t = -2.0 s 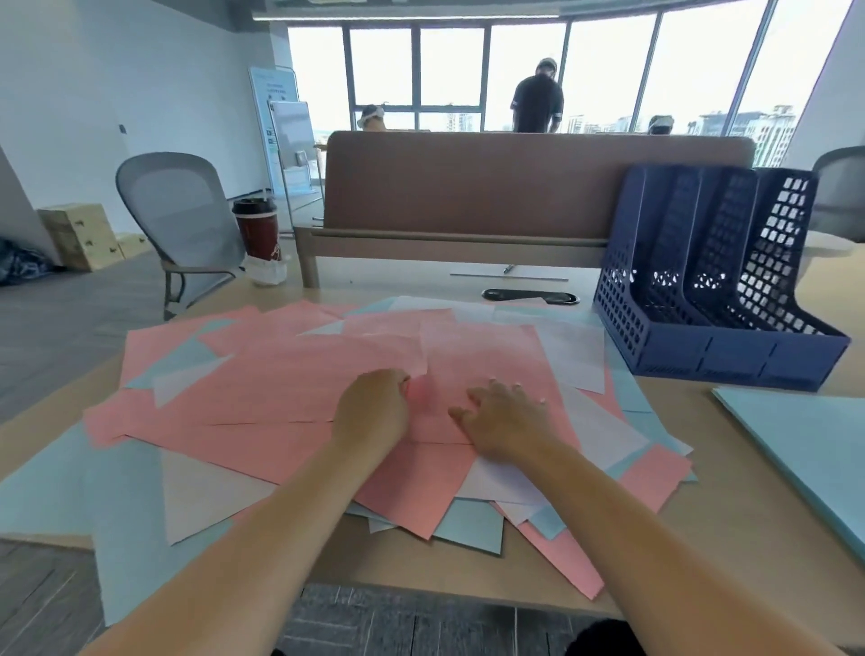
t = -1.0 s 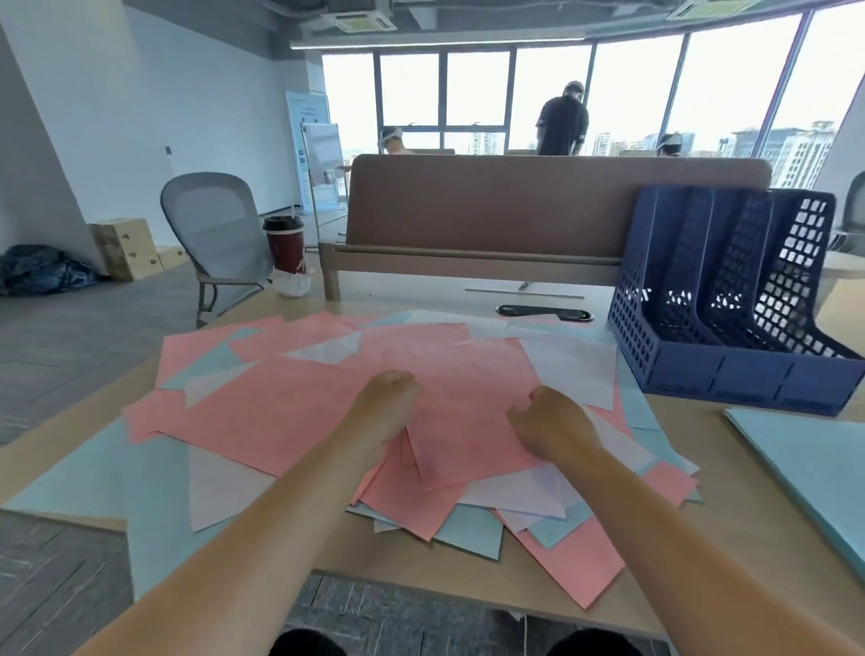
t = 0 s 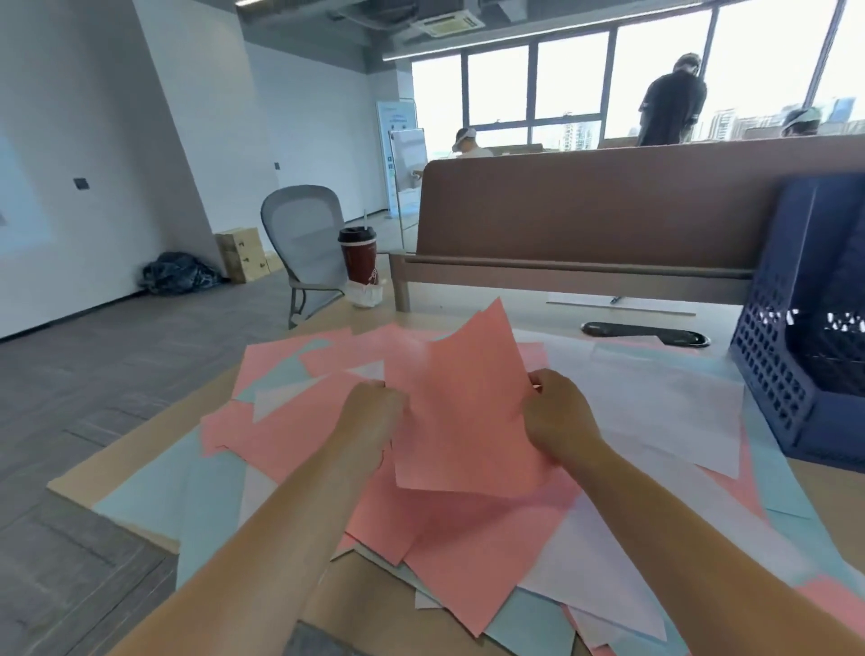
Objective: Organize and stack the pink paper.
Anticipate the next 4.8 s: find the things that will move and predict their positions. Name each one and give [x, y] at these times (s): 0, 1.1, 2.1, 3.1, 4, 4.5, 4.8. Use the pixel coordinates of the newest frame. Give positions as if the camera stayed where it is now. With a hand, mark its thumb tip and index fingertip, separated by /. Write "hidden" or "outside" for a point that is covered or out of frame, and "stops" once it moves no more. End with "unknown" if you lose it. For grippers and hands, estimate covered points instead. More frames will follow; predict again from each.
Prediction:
stack of pink paper sheets: [466, 413] [366, 452] [489, 417] [449, 474] [432, 445] [444, 355] [470, 357]
left hand: [401, 410]/[402, 405] [294, 446]/[281, 447] [419, 419]/[426, 419] [353, 477]/[359, 480] [359, 441]/[368, 408] [351, 367]/[350, 327] [374, 362]/[386, 328]
right hand: [533, 395]/[516, 387] [424, 417]/[424, 401] [557, 403]/[550, 405] [512, 444]/[517, 438] [503, 414]/[521, 409] [558, 340]/[589, 336] [539, 345]/[550, 339]

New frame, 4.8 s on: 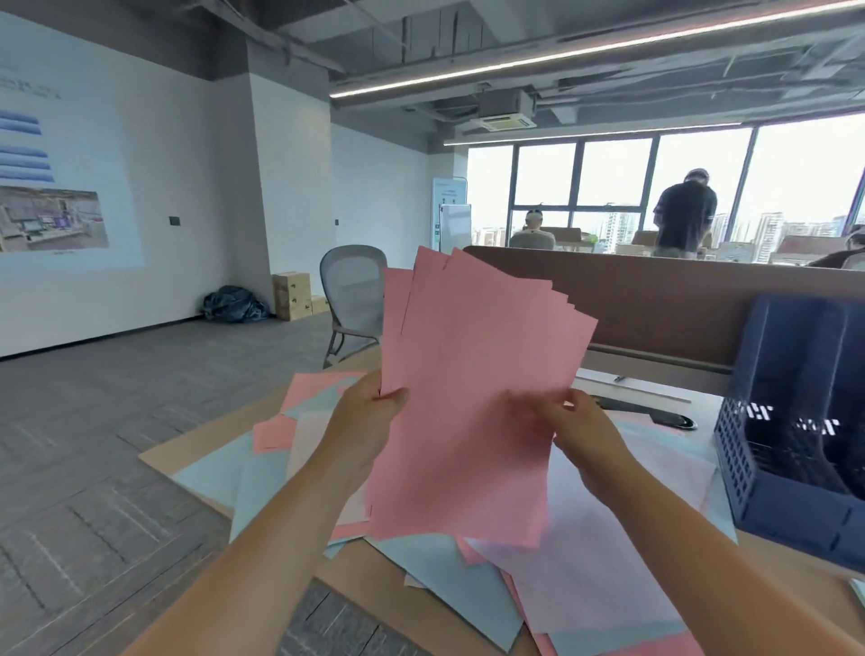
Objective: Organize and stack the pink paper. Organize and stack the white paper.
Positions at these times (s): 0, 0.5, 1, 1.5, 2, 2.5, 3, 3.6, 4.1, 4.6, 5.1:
stack of pink paper sheets: [473, 399] [470, 400] [481, 408] [494, 381] [498, 373] [500, 391] [539, 385] outside outside outside outside
left hand: [404, 391]/[416, 368] [400, 373]/[401, 384] [433, 373]/[428, 361] [436, 339]/[436, 338] [443, 371]/[445, 363] [468, 408]/[459, 402] [494, 414]/[490, 406] outside outside outside outside
right hand: [526, 398]/[538, 396] [532, 392]/[526, 386] [520, 401]/[527, 393] [540, 380]/[532, 390] [545, 399]/[535, 403] [535, 423]/[531, 419] [582, 439]/[578, 438] outside unknown

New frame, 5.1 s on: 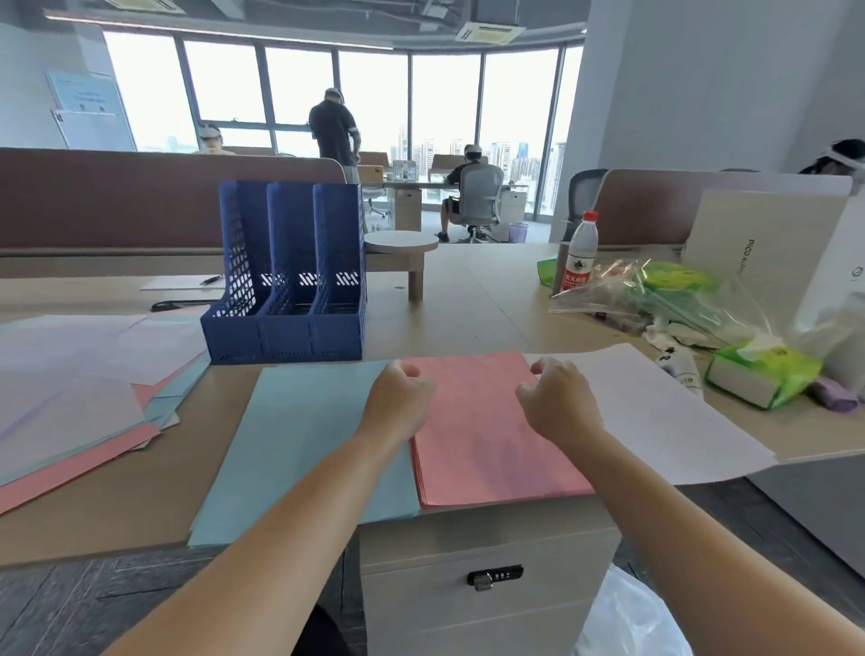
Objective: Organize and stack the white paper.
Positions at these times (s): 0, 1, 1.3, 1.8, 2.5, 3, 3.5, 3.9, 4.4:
stack of white paper sheets: [41, 385] [41, 385] [41, 385] outside outside outside outside outside outside
left hand: [423, 379]/[421, 368] outside outside outside outside outside outside outside outside
right hand: [527, 385]/[535, 372] outside/[26, 379] outside/[3, 380] outside/[17, 368] [39, 355]/[45, 357] [20, 365]/[37, 366] [16, 366]/[43, 368] [21, 376]/[55, 368] [31, 356]/[47, 341]

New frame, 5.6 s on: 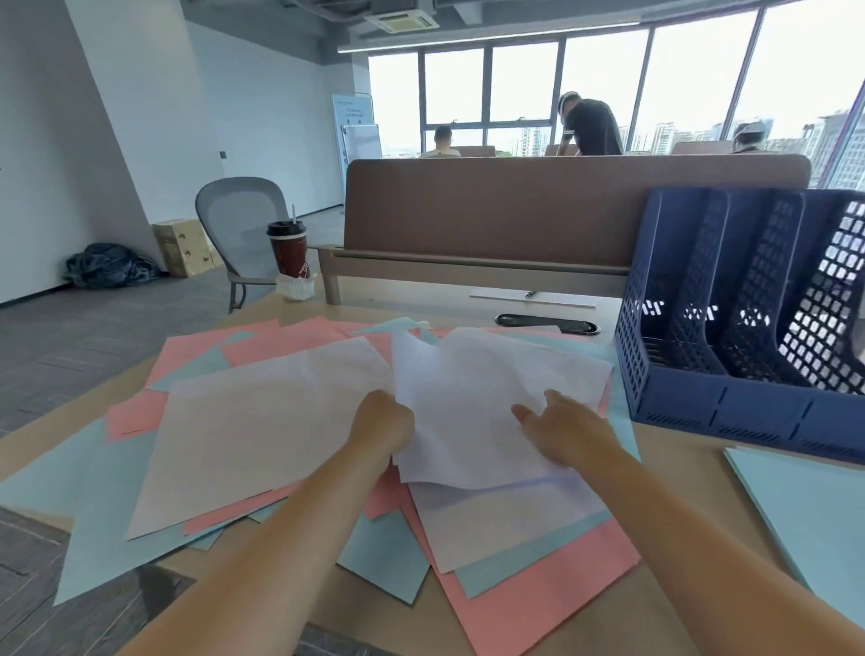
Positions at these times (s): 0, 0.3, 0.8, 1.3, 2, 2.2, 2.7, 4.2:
stack of white paper sheets: [473, 408] [470, 401] [492, 402] [507, 398] [515, 397] [518, 399] [496, 402] [247, 430]
left hand: [395, 418]/[404, 418] [403, 421]/[414, 420] [439, 416]/[443, 405] [462, 405]/[468, 395] [467, 380]/[468, 379] [481, 389]/[481, 377] [434, 400]/[432, 398] [171, 441]/[180, 430]
right hand: [519, 400]/[549, 398] [526, 388]/[552, 400] [527, 396]/[561, 395] [539, 396]/[576, 388] [549, 395]/[584, 390] [547, 396]/[582, 392] [537, 405]/[570, 403] [262, 429]/[310, 412]

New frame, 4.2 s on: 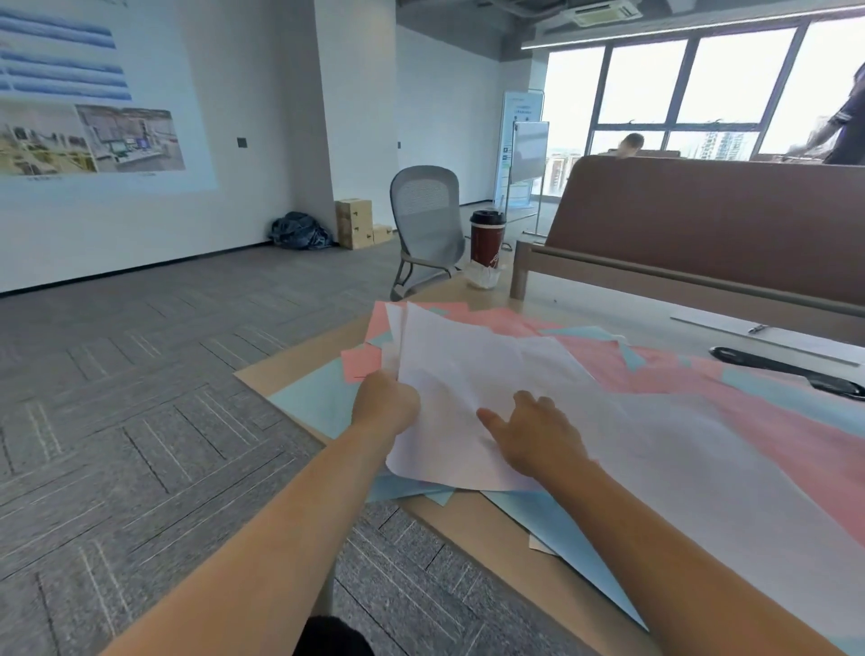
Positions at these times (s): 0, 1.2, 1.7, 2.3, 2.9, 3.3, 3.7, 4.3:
stack of white paper sheets: [466, 403] [569, 429] [632, 473] [652, 477] [711, 513] [716, 515] [761, 490] [768, 479]
left hand: [409, 395]/[411, 387] [510, 424]/[515, 423] [563, 453]/[564, 455] [548, 453]/[559, 456] [622, 475]/[627, 477] [618, 473]/[611, 467] [648, 485]/[649, 486] [669, 468]/[687, 445]
right hand: [484, 406]/[518, 402] [605, 425]/[640, 428] [675, 459]/[704, 463] [754, 491]/[761, 480] [792, 516]/[803, 526] [793, 508]/[819, 522] outside outside/[859, 500]

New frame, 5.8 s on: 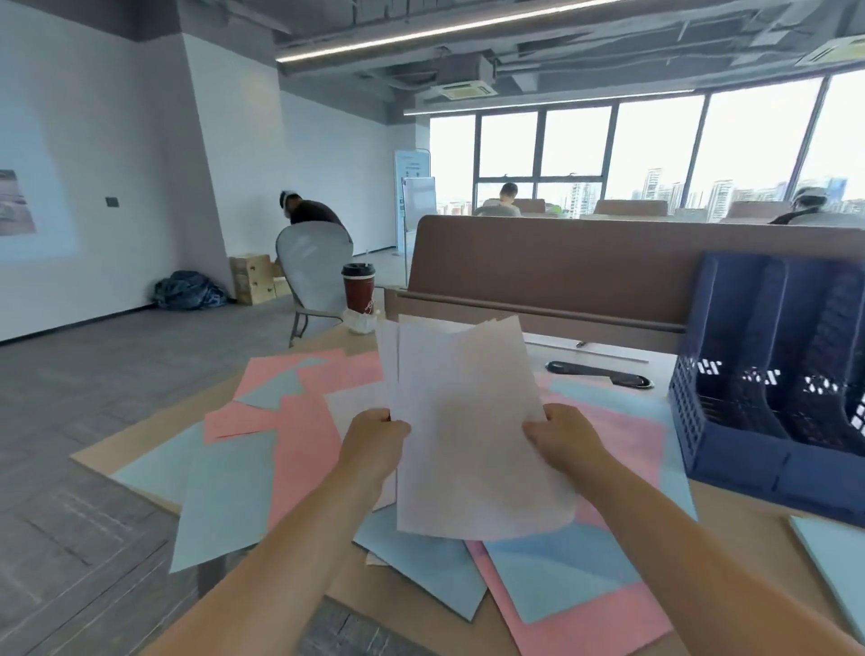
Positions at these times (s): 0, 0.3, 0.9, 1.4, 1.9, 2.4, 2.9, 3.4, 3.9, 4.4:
stack of white paper sheets: [470, 430] [414, 433] [413, 438] [438, 406] [467, 385] [472, 370] [477, 370] [620, 390] outside outside
left hand: [402, 437]/[408, 430] [352, 437]/[359, 436] [346, 437]/[340, 421] [365, 423]/[379, 393] [416, 327]/[409, 322] [426, 353]/[428, 349] [436, 400]/[438, 394] [568, 421]/[571, 419] outside outside
right hand: [526, 426]/[519, 432] [461, 415]/[460, 420] [460, 420]/[460, 426] [488, 402]/[487, 401] [516, 364]/[521, 354] [509, 378]/[503, 378] [509, 416]/[513, 421] [702, 420]/[706, 426] outside unknown

